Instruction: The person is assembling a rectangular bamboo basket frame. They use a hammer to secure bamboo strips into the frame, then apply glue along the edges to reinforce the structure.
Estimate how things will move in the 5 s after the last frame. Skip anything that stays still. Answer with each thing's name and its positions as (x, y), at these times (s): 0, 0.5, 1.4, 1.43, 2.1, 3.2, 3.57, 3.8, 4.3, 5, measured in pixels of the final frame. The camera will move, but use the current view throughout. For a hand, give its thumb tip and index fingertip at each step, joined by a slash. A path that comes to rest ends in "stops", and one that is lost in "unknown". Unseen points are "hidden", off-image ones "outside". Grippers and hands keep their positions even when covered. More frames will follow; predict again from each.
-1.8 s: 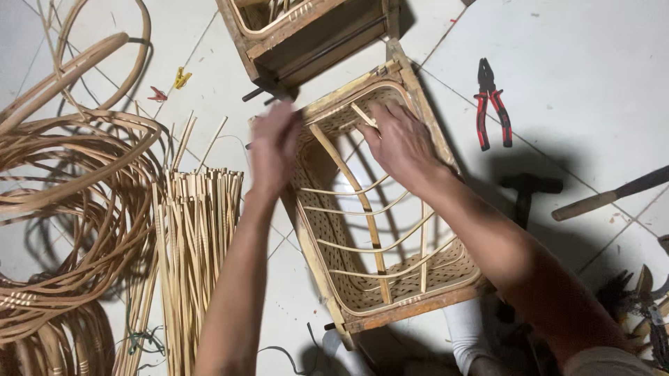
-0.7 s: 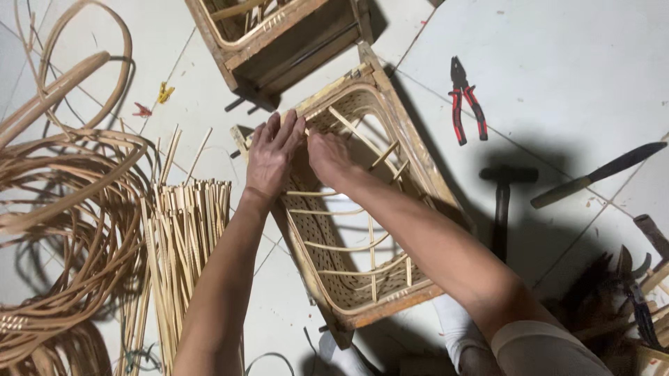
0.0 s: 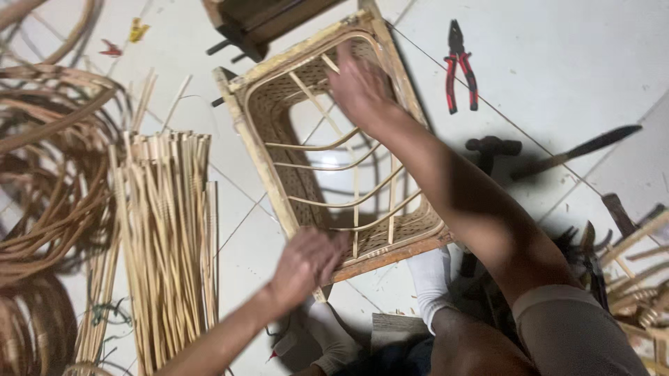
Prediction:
woven bamboo basket in wooden mold frame: (337, 151) (339, 143) (339, 139) (340, 139) (345, 142) (338, 163) (345, 165) (348, 165) (351, 169) (352, 150)
ball-peen hammer: (485, 169) (485, 169) (515, 193) (506, 207) (405, 263) (436, 110) (403, 47) (383, 31) (351, 25) (259, 161)
left hand: (335, 239)/(345, 227) (340, 276)/(349, 247) (335, 275)/(341, 244) (335, 276)/(340, 245) (331, 271)/(332, 244) (293, 242)/(296, 241) (294, 236)/(299, 243) (298, 233)/(301, 243) (300, 233)/(303, 242) (301, 234)/(307, 231)
right hand: (339, 75)/(350, 53) (410, 250)/(404, 238) (491, 214)/(492, 210) (486, 228)/(485, 220) (425, 280)/(416, 252) (441, 131)/(432, 108) (416, 62)/(404, 61) (400, 45)/(389, 45) (363, 37)/(364, 48) (281, 169)/(271, 149)

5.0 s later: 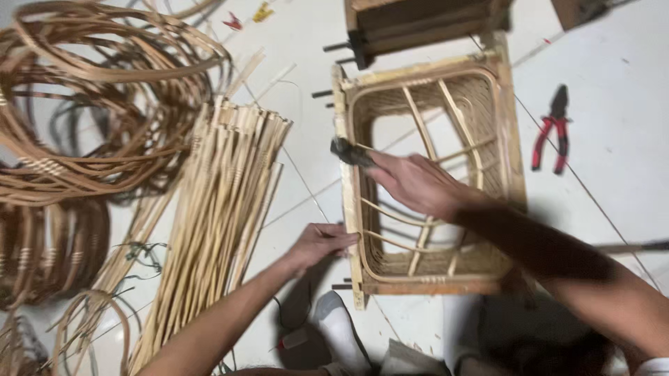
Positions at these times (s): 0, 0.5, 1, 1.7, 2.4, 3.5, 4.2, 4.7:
woven bamboo basket in wooden mold frame: (426, 178) (421, 179) (424, 188) (401, 194) (375, 192) (359, 199) (367, 204) (369, 205)
ball-peen hammer: (361, 158) (562, 302) (535, 297) (522, 299) (522, 299) (525, 291) (488, 250) (525, 176)
left hand: (353, 237)/(354, 236) (360, 239)/(368, 231) (390, 302)/(423, 281) (339, 199)/(327, 196) (320, 160)/(307, 145) (420, 266)/(405, 242) (417, 290)/(421, 255) (420, 289)/(420, 254)
right hand: (378, 172)/(369, 151) (553, 320)/(561, 307) (521, 308)/(538, 295) (475, 317)/(494, 278) (416, 358)/(396, 310) (517, 296)/(522, 293) (498, 276)/(495, 246) (529, 194)/(526, 172)

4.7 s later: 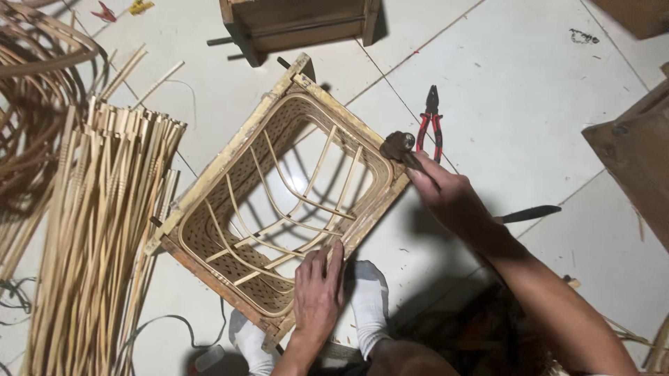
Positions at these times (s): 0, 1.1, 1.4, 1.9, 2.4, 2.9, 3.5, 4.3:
woven bamboo basket in wooden mold frame: (282, 201) (301, 207) (292, 210) (301, 203) (297, 211) (297, 209) (302, 211) (315, 186)
ball-peen hammer: (410, 159) (262, 115) (267, 102) (265, 119) (287, 108) (321, 73) (270, 118) (209, 270)
left hand: (339, 275)/(335, 242) (239, 307)/(230, 294) (239, 308)/(228, 296) (245, 303)/(232, 294) (246, 308)/(236, 297) (249, 307)/(238, 295) (247, 306)/(237, 292) (238, 308)/(243, 291)
right hand: (415, 175)/(413, 155) (268, 127)/(270, 118) (276, 121)/(272, 106) (271, 133)/(269, 111) (291, 118)/(287, 97) (318, 99)/(314, 79) (274, 134)/(273, 118) (212, 293)/(193, 268)

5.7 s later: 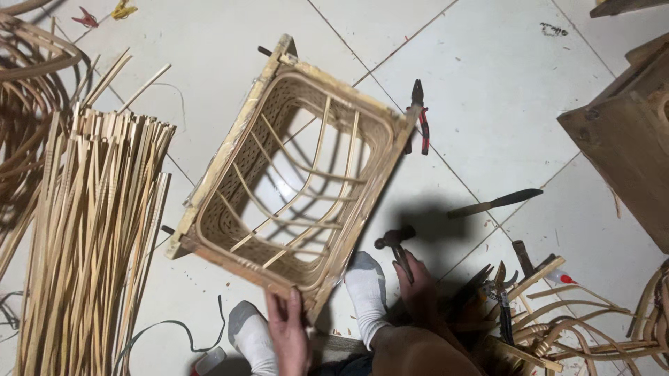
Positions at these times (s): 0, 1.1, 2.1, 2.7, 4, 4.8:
woven bamboo basket in wooden mold frame: (296, 180) (287, 148) (294, 138) (315, 156) (303, 180) (303, 181)
small glue bottle with red nozzle: (557, 277) (557, 277) (562, 280) (582, 251) (227, 50) (229, 46)
left hand: (293, 293)/(273, 275) (232, 227)/(198, 216) (249, 216)/(236, 204) (198, 163)/(190, 148) (209, 98)/(190, 90) (210, 102)/(192, 92)
right hand: (399, 267)/(404, 253) (352, 162)/(371, 142) (523, 290)/(531, 290) (555, 246)/(563, 247) (267, 78)/(259, 49) (270, 69)/(263, 45)

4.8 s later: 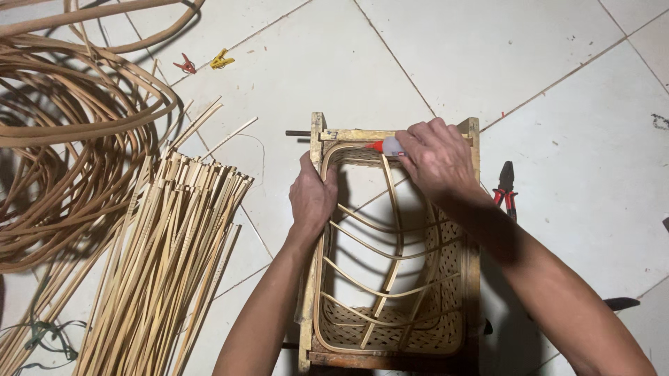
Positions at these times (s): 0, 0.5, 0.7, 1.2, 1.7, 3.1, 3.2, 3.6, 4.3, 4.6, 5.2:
woven bamboo basket in wooden mold frame: (391, 249) (389, 251) (389, 251) (382, 255) (379, 255) (374, 247) (374, 248) (373, 248) (374, 246) (372, 245) (366, 242)
small glue bottle with red nozzle: (390, 146) (425, 153) (423, 151) (462, 155) (479, 158) (497, 217) (497, 217) (495, 209) (494, 248) (496, 264) (490, 285)
right hand: (400, 155)/(401, 134) (430, 161)/(436, 141) (429, 160)/(433, 140) (461, 167)/(469, 144) (473, 167)/(481, 148) (473, 226)/(471, 240) (473, 223)/(472, 238) (471, 215)/(472, 232) (468, 252)/(469, 269) (467, 271)/(467, 283) (458, 289)/(463, 306)

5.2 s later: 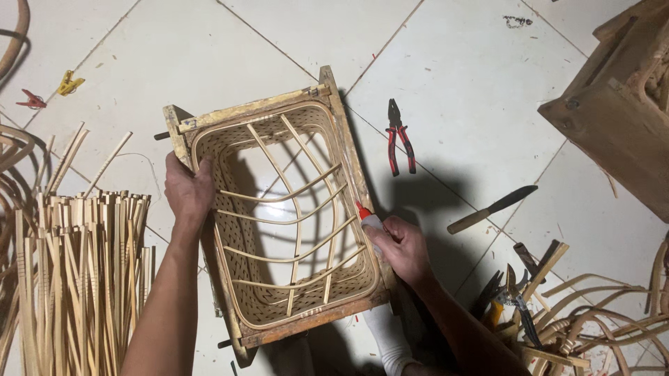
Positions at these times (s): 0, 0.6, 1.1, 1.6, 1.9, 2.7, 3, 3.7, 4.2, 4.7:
woven bamboo basket in wooden mold frame: (282, 217) (285, 222) (287, 221) (293, 213) (298, 214) (297, 216) (307, 215) (312, 213) (318, 216) (318, 218)
small glue bottle with red nozzle: (371, 223) (384, 272) (394, 303) (423, 332) (410, 321) (405, 324) (393, 325) (375, 329) (358, 337) (346, 342)
left hand: (209, 160)/(190, 161) (234, 253)/(203, 232) (293, 352)/(277, 329) (287, 351)/(288, 333) (282, 353)/(292, 335) (281, 355)/(292, 338) (269, 349)/(236, 328) (276, 350)/(252, 322) (279, 356)/(251, 324) (280, 358)/(251, 328)
right hand: (371, 231)/(380, 245) (383, 281)/(391, 291) (393, 312)/(404, 327) (417, 348)/(423, 324) (422, 338)/(416, 308) (423, 345)/(413, 315) (410, 344)/(399, 315) (392, 345)/(381, 321) (373, 351)/(364, 327) (361, 360)/(348, 331)

